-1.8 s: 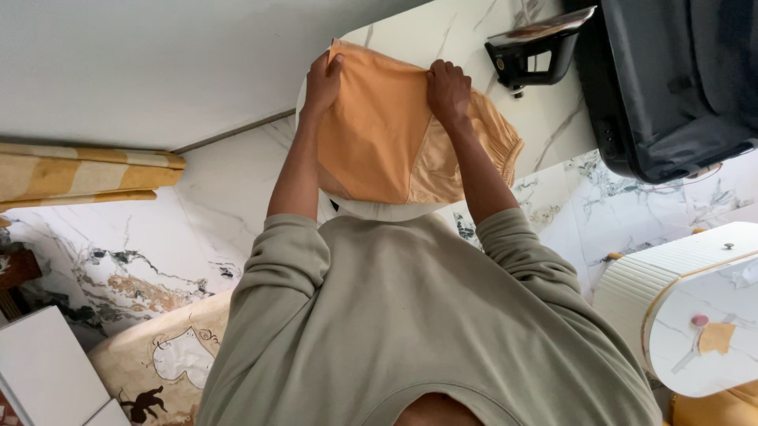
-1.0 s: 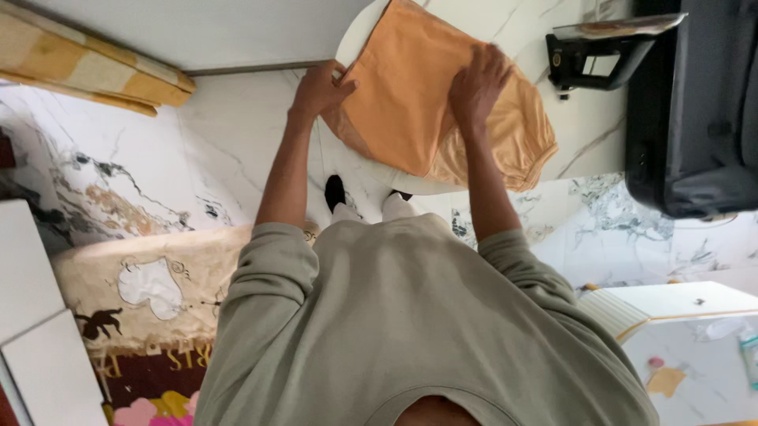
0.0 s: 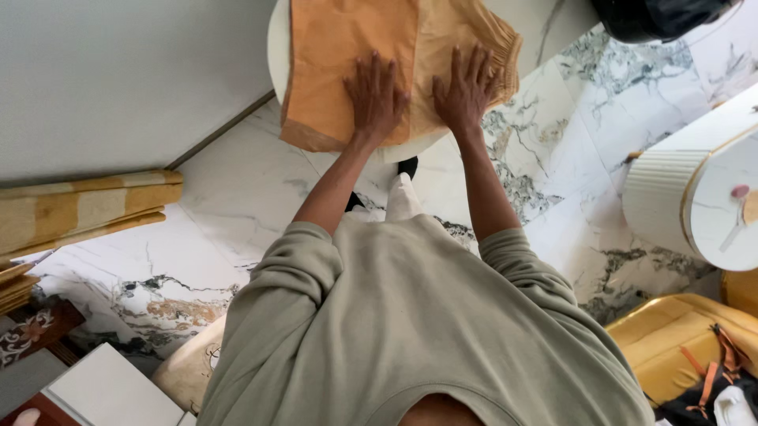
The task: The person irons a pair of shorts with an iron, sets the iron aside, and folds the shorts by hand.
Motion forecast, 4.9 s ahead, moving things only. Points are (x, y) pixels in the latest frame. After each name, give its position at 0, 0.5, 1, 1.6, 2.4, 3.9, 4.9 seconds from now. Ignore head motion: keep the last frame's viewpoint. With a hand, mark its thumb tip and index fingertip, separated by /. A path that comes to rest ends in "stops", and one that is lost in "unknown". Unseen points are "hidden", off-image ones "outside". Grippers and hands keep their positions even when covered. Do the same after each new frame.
orange two-tone shorts: (393, 65) (394, 93) (384, 102) (386, 109) (407, 93) (408, 95) (405, 84)
black and silver iron: outside outside outside (389, 12) (383, 83) (366, 88) (382, 78)
left hand: (408, 97)/(390, 64) (409, 78)/(383, 39) (409, 81)/(377, 46) (337, 89)/(326, 65) (323, 85)/(310, 52) (313, 77)/(297, 50) (335, 80)/(323, 49)
right hand: (436, 77)/(458, 45) (446, 98)/(468, 70) (491, 8)/outside (399, 23)/outside (375, 66)/(386, 46) (354, 73)/(359, 46) (372, 55)/(382, 25)

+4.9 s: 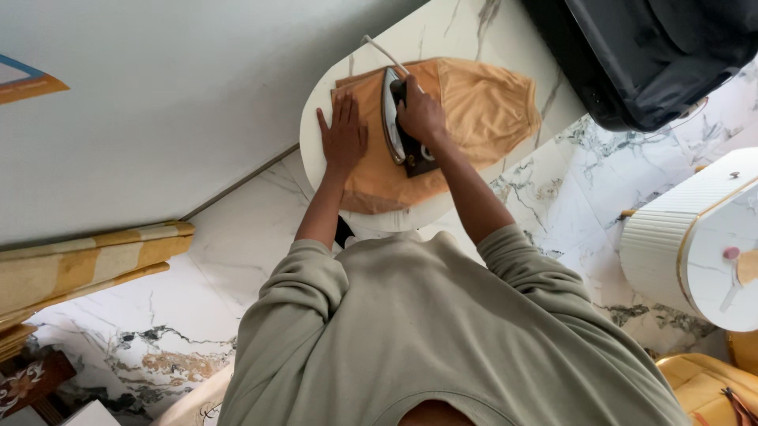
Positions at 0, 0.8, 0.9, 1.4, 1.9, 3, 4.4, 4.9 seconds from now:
orange two-tone shorts: (429, 128) (433, 119) (435, 120) (436, 116) (435, 114) (442, 101) (455, 85) (438, 62)
black and silver iron: (406, 122) (411, 118) (412, 115) (419, 109) (418, 122) (418, 121) (418, 96) (405, 85)
left hand: (364, 122)/(356, 96) (365, 115)/(355, 89) (366, 117)/(356, 90) (366, 115)/(356, 89) (366, 116)/(353, 89) (365, 108)/(351, 82) (376, 110)/(355, 89) (370, 127)/(345, 117)
right hand: (400, 102)/(411, 77) (403, 96)/(417, 80) (407, 89)/(419, 75) (417, 89)/(420, 60) (419, 101)/(419, 72) (411, 106)/(408, 75) (403, 87)/(400, 54) (390, 85)/(373, 62)

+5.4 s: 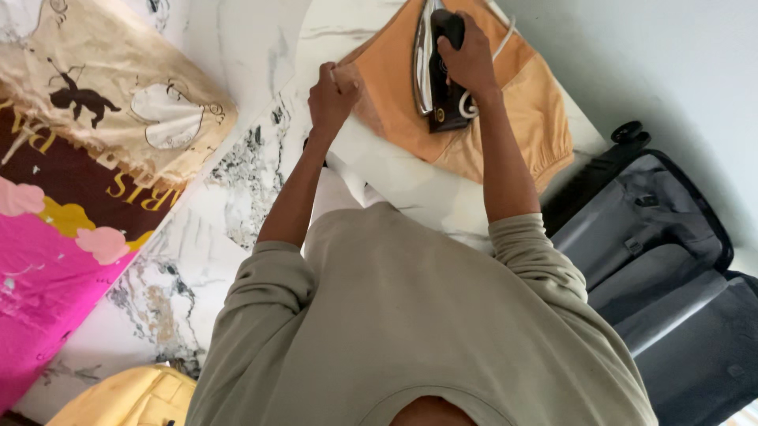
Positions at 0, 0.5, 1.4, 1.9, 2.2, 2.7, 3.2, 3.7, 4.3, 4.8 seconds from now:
orange two-tone shorts: (462, 89) (453, 84) (452, 76) (455, 68) (460, 69) (460, 73) (460, 59) (456, 62) (452, 59) (426, 66)
black and silver iron: (443, 65) (407, 107) (400, 91) (387, 82) (388, 80) (389, 89) (397, 68) (399, 65) stops
left hand: (353, 84)/(330, 66) (339, 56)/(336, 54) (333, 47)/(335, 57) (332, 34)/(336, 50) (337, 38)/(338, 53) (334, 46)/(336, 51) (330, 43)/(332, 52) (329, 43)/(330, 53) (327, 39)/(331, 49) outside
right hand: (442, 37)/(454, 9) (399, 105)/(391, 67) (394, 74)/(407, 58) (384, 63)/(400, 53) (386, 63)/(403, 53) (379, 72)/(404, 66) (392, 37)/(416, 41) (393, 35)/(419, 38) (394, 27)/(419, 33) (410, 41)/(434, 20)

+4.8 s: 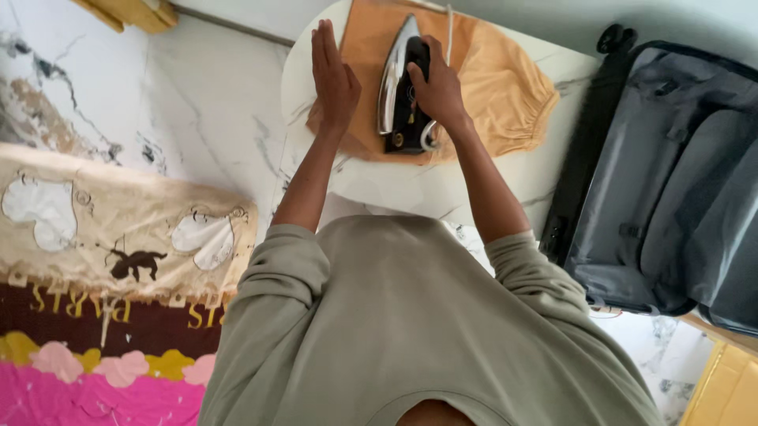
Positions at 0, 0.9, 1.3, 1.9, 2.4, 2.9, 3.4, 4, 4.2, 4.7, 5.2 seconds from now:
orange two-tone shorts: (432, 83) (453, 113) (449, 125) (384, 100) (362, 83) (390, 103) (400, 123) (400, 128) (400, 127) (399, 123) (408, 130)
black and silver iron: (407, 90) (429, 117) (444, 119) (476, 95) (491, 103) (454, 109) (438, 112) (434, 116) (436, 113) (432, 104) (421, 122)
left hand: (337, 62)/(325, 23) (405, 62)/(414, 37) (400, 67)/(407, 55) (372, 112)/(381, 74) (389, 113)/(381, 62) (401, 90)/(402, 58) (399, 118)/(401, 94) (399, 94)/(405, 61) (395, 95)/(402, 60) (381, 83)/(379, 48) (383, 84)/(384, 54)
right hand: (412, 70)/(423, 43) (434, 91)/(454, 75) (449, 94)/(462, 74) (486, 74)/(504, 52) (521, 77)/(537, 64) (455, 89)/(471, 67) (436, 92)/(453, 70) (434, 96)/(444, 76) (437, 84)/(451, 66) (436, 87)/(447, 65) (417, 89)/(430, 74)

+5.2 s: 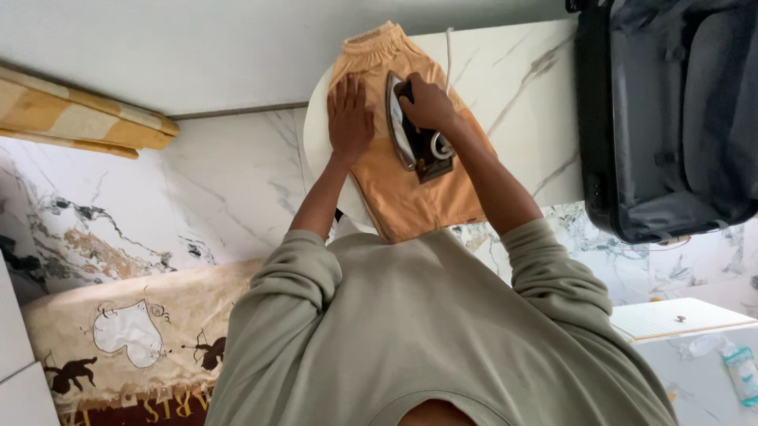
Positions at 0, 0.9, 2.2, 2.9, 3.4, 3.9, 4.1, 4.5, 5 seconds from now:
orange two-tone shorts: (409, 140) (421, 132) (425, 133) (427, 130) (427, 131) (426, 125) (429, 123) (437, 123) (417, 128)
black and silver iron: (418, 127) (412, 121) (388, 127) (387, 127) (389, 127) (391, 118) (398, 128) (427, 117) (423, 116)
left hand: (370, 107)/(360, 81) (349, 85)/(346, 87) (344, 88)/(341, 84) (342, 89)/(340, 84) (341, 92)/(338, 85) (342, 95)/(337, 85) (345, 103)/(337, 89) (371, 106)/(374, 78) (362, 116)/(363, 90)
right hand: (402, 99)/(410, 80) (402, 110)/(403, 86) (375, 105)/(382, 84) (375, 106)/(384, 88) (376, 103)/(388, 88) (382, 90)/(397, 79) (389, 106)/(402, 91) (419, 96)/(432, 80) (414, 97)/(424, 73)

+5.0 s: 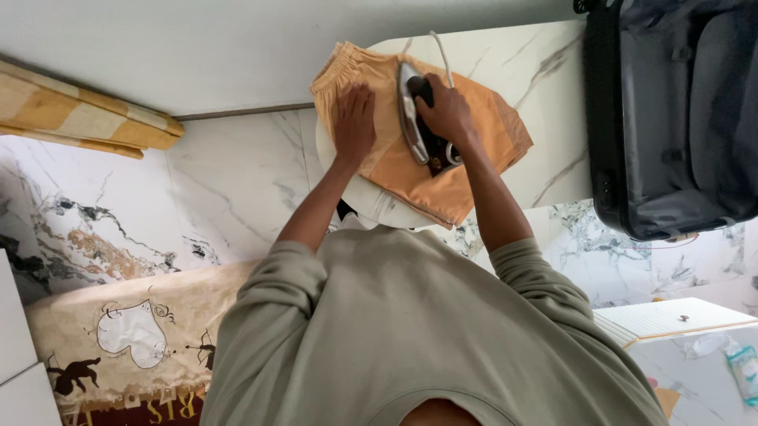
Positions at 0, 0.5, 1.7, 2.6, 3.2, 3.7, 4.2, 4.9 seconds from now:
orange two-tone shorts: (420, 130) (424, 131) (425, 129) (363, 122) (361, 126) (391, 105) (385, 97) (372, 101)
black and silver iron: (426, 118) (420, 112) (435, 122) (518, 27) (516, 26) (545, 45) hidden hidden
left hand: (366, 118)/(367, 93) (373, 111)/(373, 87) (375, 117)/(372, 87) (416, 93)/(396, 65) (416, 93)/(393, 65) (344, 110)/(322, 83) (325, 122)/(283, 104) (318, 141)/(308, 135)
right hand: (418, 100)/(427, 76) (414, 96)/(419, 72) (434, 97)/(445, 79) (531, 36)/(542, 27) (526, 39)/(540, 30) (544, 77)/(582, 62) (412, 166)/(410, 147) (439, 155)/(432, 141)

